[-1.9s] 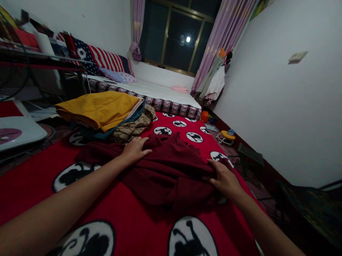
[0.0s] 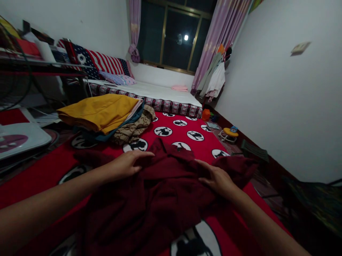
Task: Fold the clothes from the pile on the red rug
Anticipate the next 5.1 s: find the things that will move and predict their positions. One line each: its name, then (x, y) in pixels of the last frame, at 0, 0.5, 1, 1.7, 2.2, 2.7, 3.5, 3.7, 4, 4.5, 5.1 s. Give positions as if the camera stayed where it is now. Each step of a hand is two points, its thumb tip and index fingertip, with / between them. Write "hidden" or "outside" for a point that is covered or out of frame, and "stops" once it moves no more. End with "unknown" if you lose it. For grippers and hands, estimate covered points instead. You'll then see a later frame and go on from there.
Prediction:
maroon sweatshirt: (163, 192) (183, 151) (180, 150) (179, 143) (177, 143) (175, 159) (161, 165) (165, 165) (166, 167) (167, 169) (168, 171)
left hand: (138, 168)/(152, 157) (158, 111)/(161, 110) (165, 184)/(173, 181) (116, 136)/(123, 134) (136, 146)/(145, 144) (104, 184)/(116, 192) (124, 122)/(122, 126) (146, 129)/(145, 130) (162, 141)/(156, 135) stops
right hand: (201, 180)/(195, 162) (216, 119)/(216, 114) (180, 178)/(178, 169) (200, 175)/(192, 165) (213, 171)/(202, 163) (239, 188)/(224, 180) (203, 171)/(200, 167) (202, 171)/(199, 167) (203, 172)/(200, 166) (218, 151)/(218, 149) (215, 144)/(213, 140)

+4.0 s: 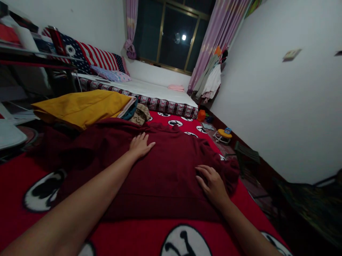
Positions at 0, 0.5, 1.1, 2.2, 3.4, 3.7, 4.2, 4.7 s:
maroon sweatshirt: (159, 171) (160, 173) (161, 175) (164, 170) (169, 155) (169, 155) (169, 157) (169, 164)
left hand: (156, 142)/(150, 136) (154, 143)/(149, 136) (155, 144)/(149, 136) (152, 126)/(154, 124) (151, 154)/(151, 145) (137, 165)/(139, 158) (108, 175)/(125, 177) unknown
right hand: (197, 176)/(195, 170) (214, 153)/(213, 151) (210, 146)/(209, 142) (190, 131)/(191, 133) (190, 155)/(190, 147) (197, 171)/(193, 162) (221, 190)/(205, 183) (223, 200)/(211, 192)

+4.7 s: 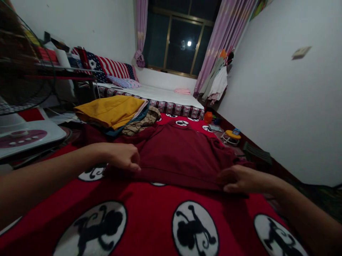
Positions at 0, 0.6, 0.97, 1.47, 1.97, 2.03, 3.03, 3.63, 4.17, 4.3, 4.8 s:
maroon sweatshirt: (177, 155) (180, 160) (179, 162) (178, 161) (187, 157) (190, 155) (185, 153) (194, 157) (190, 159) stops
right hand: (225, 183)/(215, 178) (196, 144)/(199, 140) (185, 134)/(187, 133) (166, 132)/(166, 128) (170, 151)/(166, 148) (171, 150)/(167, 148) (151, 166)/(145, 166) (145, 181)/(151, 168) (186, 140)/(189, 134) (191, 141)/(197, 132) (210, 141)/(211, 143)

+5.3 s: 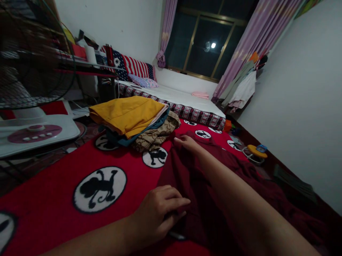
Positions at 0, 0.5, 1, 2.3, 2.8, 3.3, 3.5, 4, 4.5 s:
left hand: (184, 212)/(194, 203) (188, 224)/(198, 220) (202, 190)/(200, 191) (185, 172)/(187, 161) stops

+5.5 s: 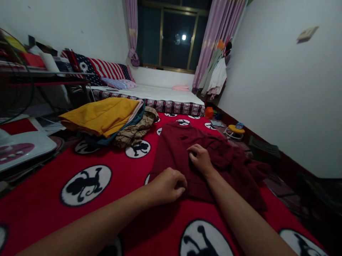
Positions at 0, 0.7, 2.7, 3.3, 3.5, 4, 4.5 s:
maroon sweatshirt: (204, 162) (203, 165) (197, 163) (197, 164) (197, 164) (196, 165) (203, 165)
left hand: (184, 188)/(188, 191) (174, 151)/(169, 141) (153, 134)/(153, 131) (159, 139)/(155, 130) (162, 146)/(157, 135) (136, 123)/(134, 119) (179, 137)/(182, 133)
right hand: (191, 152)/(186, 151) (194, 148)/(189, 147) (230, 91)/(220, 94) (203, 145)/(202, 142) (197, 146)/(197, 143) (194, 145)/(192, 145) (177, 158)/(174, 156)

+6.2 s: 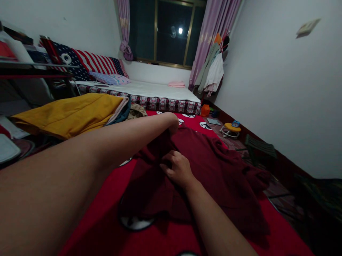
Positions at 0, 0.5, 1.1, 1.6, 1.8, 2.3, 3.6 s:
maroon sweatshirt: (197, 179) (195, 175) (192, 171) (191, 170) (190, 171) (190, 172) (194, 179)
right hand: (162, 165)/(162, 162) (181, 153)/(179, 148) (186, 152)/(185, 151) (185, 141)/(183, 139) (191, 136)/(190, 136) (186, 138)/(184, 134) (159, 148)/(170, 136)

